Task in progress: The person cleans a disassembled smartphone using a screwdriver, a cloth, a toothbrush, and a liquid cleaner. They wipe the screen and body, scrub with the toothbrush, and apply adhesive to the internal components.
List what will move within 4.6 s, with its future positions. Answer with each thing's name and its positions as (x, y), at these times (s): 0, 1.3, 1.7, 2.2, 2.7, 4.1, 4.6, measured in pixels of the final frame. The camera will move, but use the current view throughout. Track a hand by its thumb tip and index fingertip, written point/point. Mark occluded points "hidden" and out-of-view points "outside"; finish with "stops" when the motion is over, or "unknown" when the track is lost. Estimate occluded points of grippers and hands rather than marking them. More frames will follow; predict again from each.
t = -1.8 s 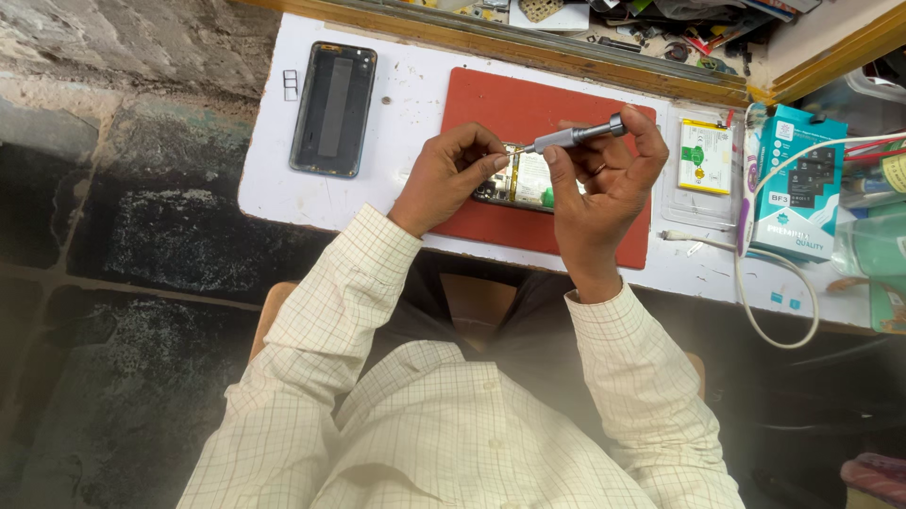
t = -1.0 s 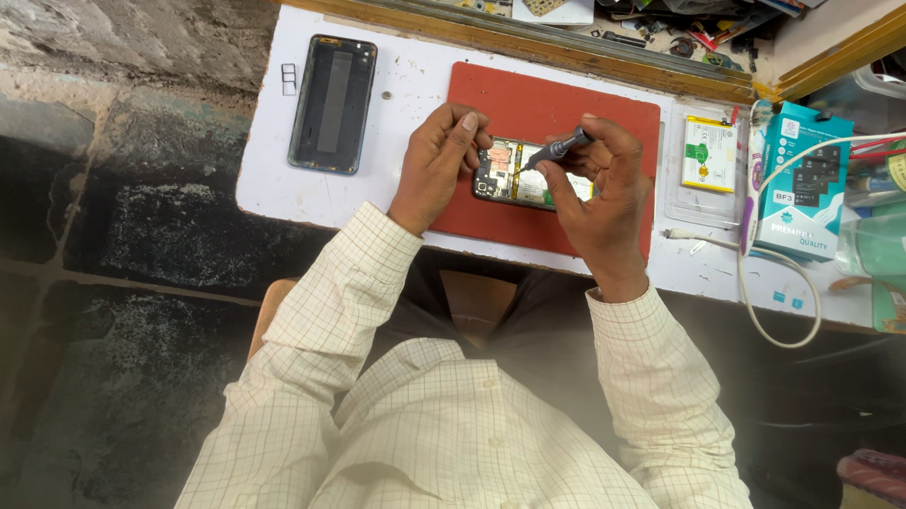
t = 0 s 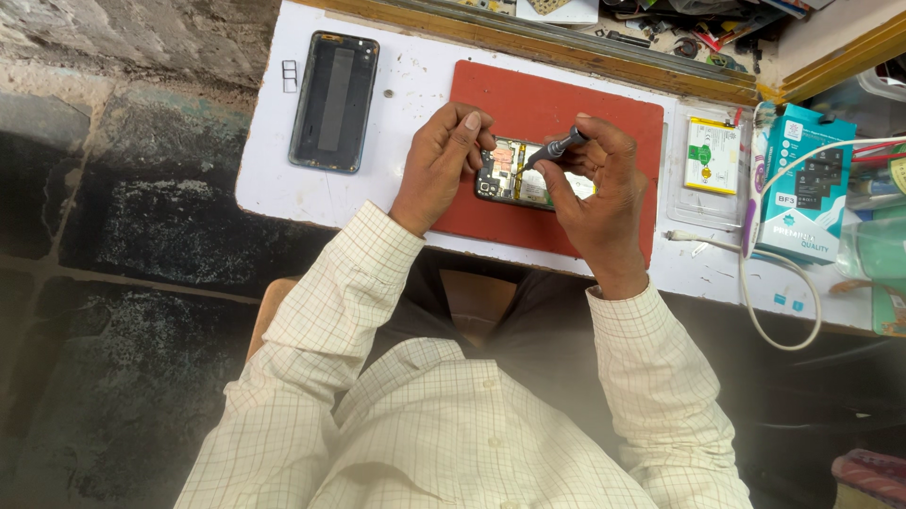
gray precision screwdriver: (555, 148) (548, 147) (540, 146) stops
right hand: (538, 164)/(581, 118) (540, 158)/(570, 114) (532, 159)/(557, 118) (533, 160)/(557, 128) (532, 155)/(557, 113) (524, 158)/(552, 117) (520, 161)/(554, 123)

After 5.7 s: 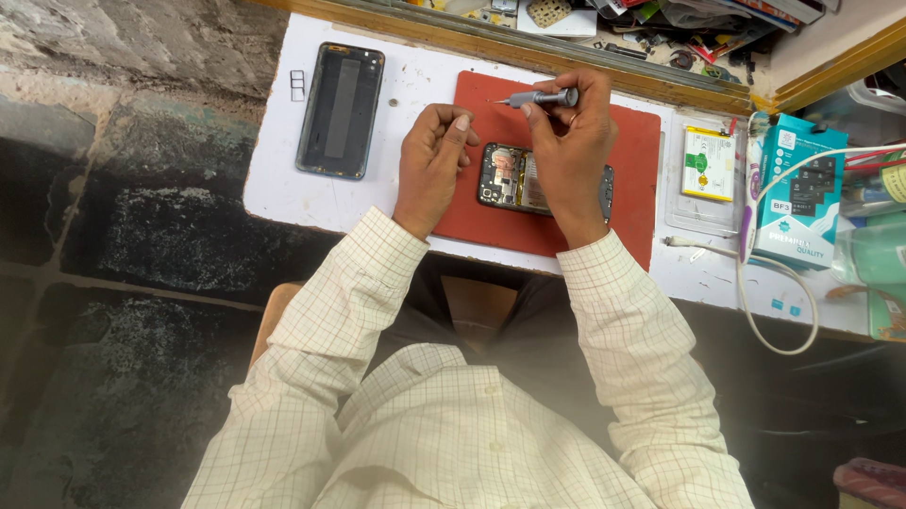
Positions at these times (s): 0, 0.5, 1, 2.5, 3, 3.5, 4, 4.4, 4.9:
gray precision screwdriver: (539, 99) (545, 100) (557, 141) (563, 141) (577, 128) (568, 124) (568, 123) (564, 120) (552, 112)
left hand: (463, 120)/(472, 123) (468, 124)/(473, 126) (477, 131)/(485, 135) (478, 132)/(489, 142) (462, 118)/(479, 124) stops
right hand: (527, 102)/(556, 83) (535, 104)/(567, 84) (549, 152)/(599, 131) (555, 148)/(624, 125) (567, 132)/(614, 97) (558, 128)/(596, 96) (556, 129)/(592, 95) (551, 126)/(586, 92) (537, 125)/(569, 77)

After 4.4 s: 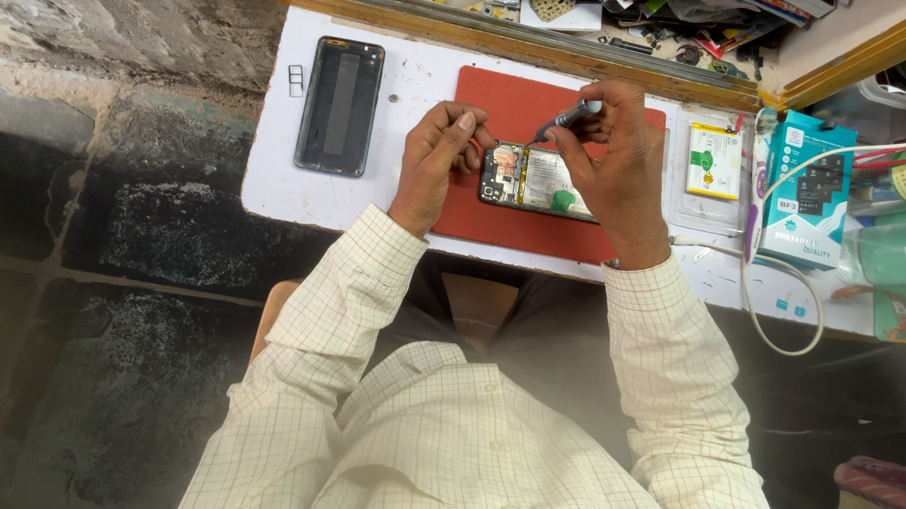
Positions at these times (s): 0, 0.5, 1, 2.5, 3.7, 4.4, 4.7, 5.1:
gray precision screwdriver: (565, 120) (553, 112) (551, 110) (543, 114) (549, 112) (556, 110) (654, 139) (692, 183)
left hand: (466, 118)/(484, 122) (465, 116)/(483, 122) (466, 117)/(483, 123) (462, 117)/(481, 123) (462, 119)/(482, 124) (467, 121)/(484, 127) (501, 144)/(497, 132) (509, 217)/(514, 140)
right hand: (552, 126)/(587, 92) (538, 125)/(570, 78) (532, 129)/(567, 80) (531, 139)/(560, 88) (527, 124)/(565, 80) (532, 117)/(574, 80) (628, 141)/(685, 130) (681, 190)/(704, 196)

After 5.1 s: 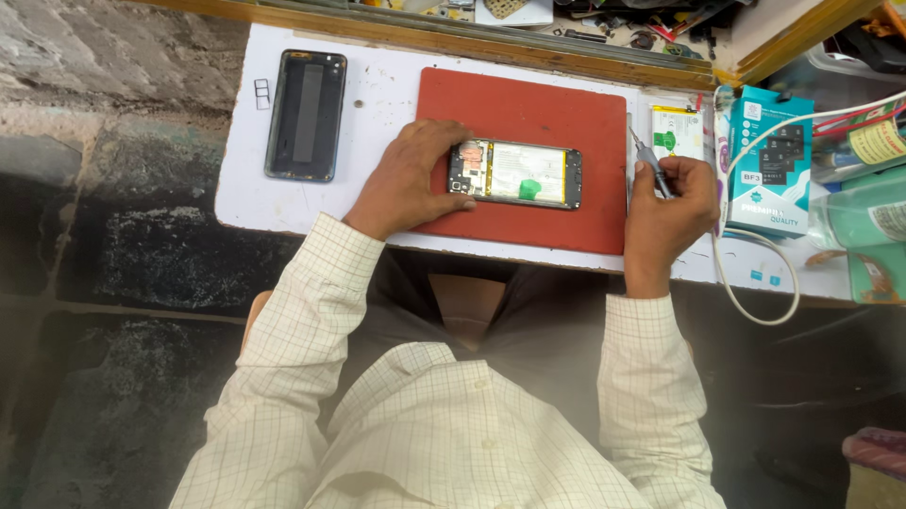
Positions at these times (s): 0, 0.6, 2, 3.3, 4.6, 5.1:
small orange cloth: hidden hidden (807, 153) (867, 140) hidden hidden
teal battery box: (770, 163) (770, 163) (763, 106) (760, 171) stops
right hand: (640, 169)/(662, 172) (660, 177)/(671, 182) (701, 176)/(713, 144) (864, 164)/(887, 135) unknown

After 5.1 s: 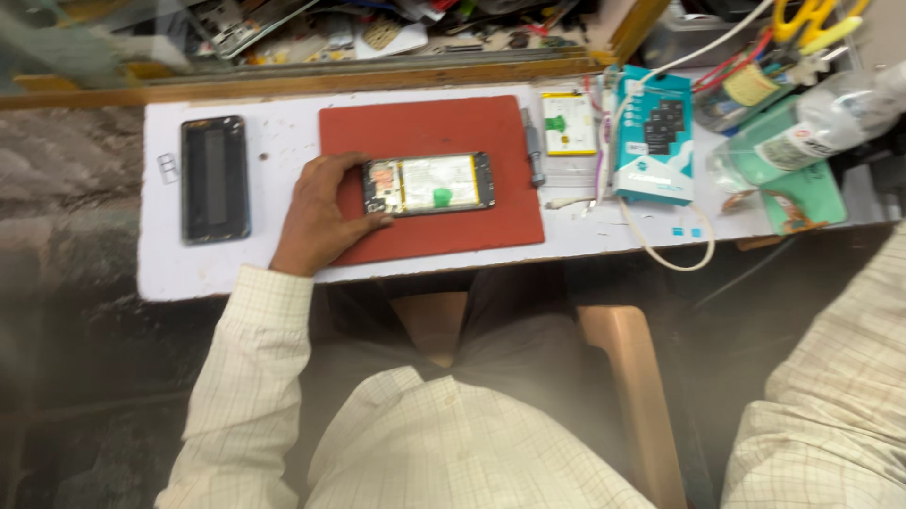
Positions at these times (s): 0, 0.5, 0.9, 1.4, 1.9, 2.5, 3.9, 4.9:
gray precision screwdriver: (534, 147) (534, 147) (534, 147) (534, 147) (534, 147) (538, 148) (477, 236) (421, 230)
small orange cloth: hidden (785, 154) (420, 230) (388, 224) (368, 247) (328, 239) (354, 213) (355, 213)
left hand: (387, 223)/(363, 161) (384, 214)/(360, 160) (420, 240)/(417, 223) (398, 237)/(391, 230) (385, 246)/(389, 232) (342, 234)/(344, 234) (367, 209)/(363, 205) (368, 212)/(364, 208)

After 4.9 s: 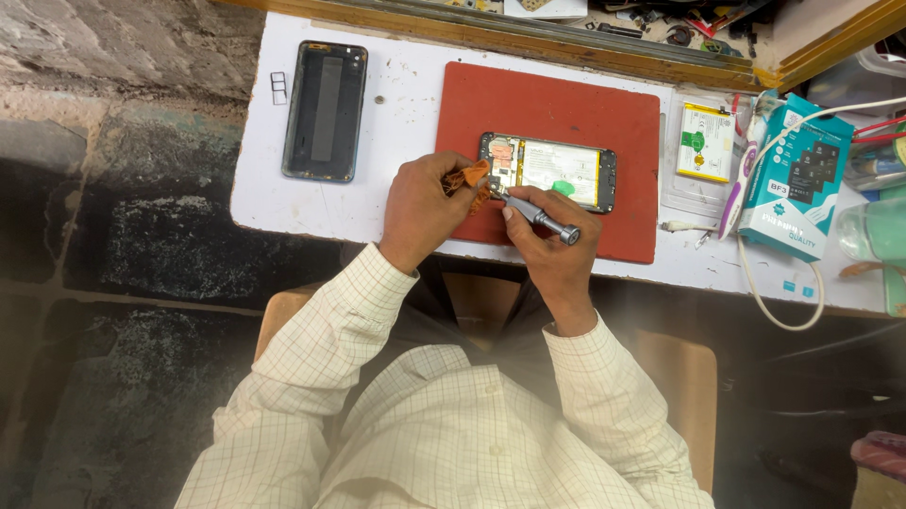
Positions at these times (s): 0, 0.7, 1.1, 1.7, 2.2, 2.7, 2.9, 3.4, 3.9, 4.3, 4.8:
gray precision screwdriver: (537, 215) (535, 216) (540, 218) (586, 173) (593, 139) (501, 199) (450, 177) (423, 187) (568, 186) (611, 185) (599, 251)
opened phone with exposed battery: (548, 173) (548, 173) (548, 173) (541, 169) (541, 129) (546, 117) stops
black phone back cover: (324, 112) (324, 112) (324, 112) (324, 112) (328, 106) (347, 114) (372, 130) (378, 134) (466, 163) (526, 184) (529, 188)
small orange cloth: (471, 181) (471, 182) (471, 183) (467, 186) (317, 129) (323, 137) (348, 157) (359, 176) (442, 217) (449, 185) (473, 178)
left hand: (479, 182)/(472, 176) (477, 181)/(472, 174) (478, 183)/(470, 173) (474, 181)/(471, 175) (319, 133)/(304, 123) (312, 143)/(307, 135) (336, 162)/(334, 156) (370, 177)/(362, 173) (442, 218)/(434, 207) (454, 184)/(453, 174) (477, 176)/(474, 170)
right hand: (508, 208)/(513, 187) (510, 208)/(515, 189) (511, 211)/(515, 191) (553, 187)/(570, 158) (546, 169)/(574, 117) (465, 189)/(478, 166) (426, 175)/(441, 155) (410, 175)/(418, 158) (530, 173)/(548, 159) (580, 171)/(593, 154) (597, 229)/(559, 195)

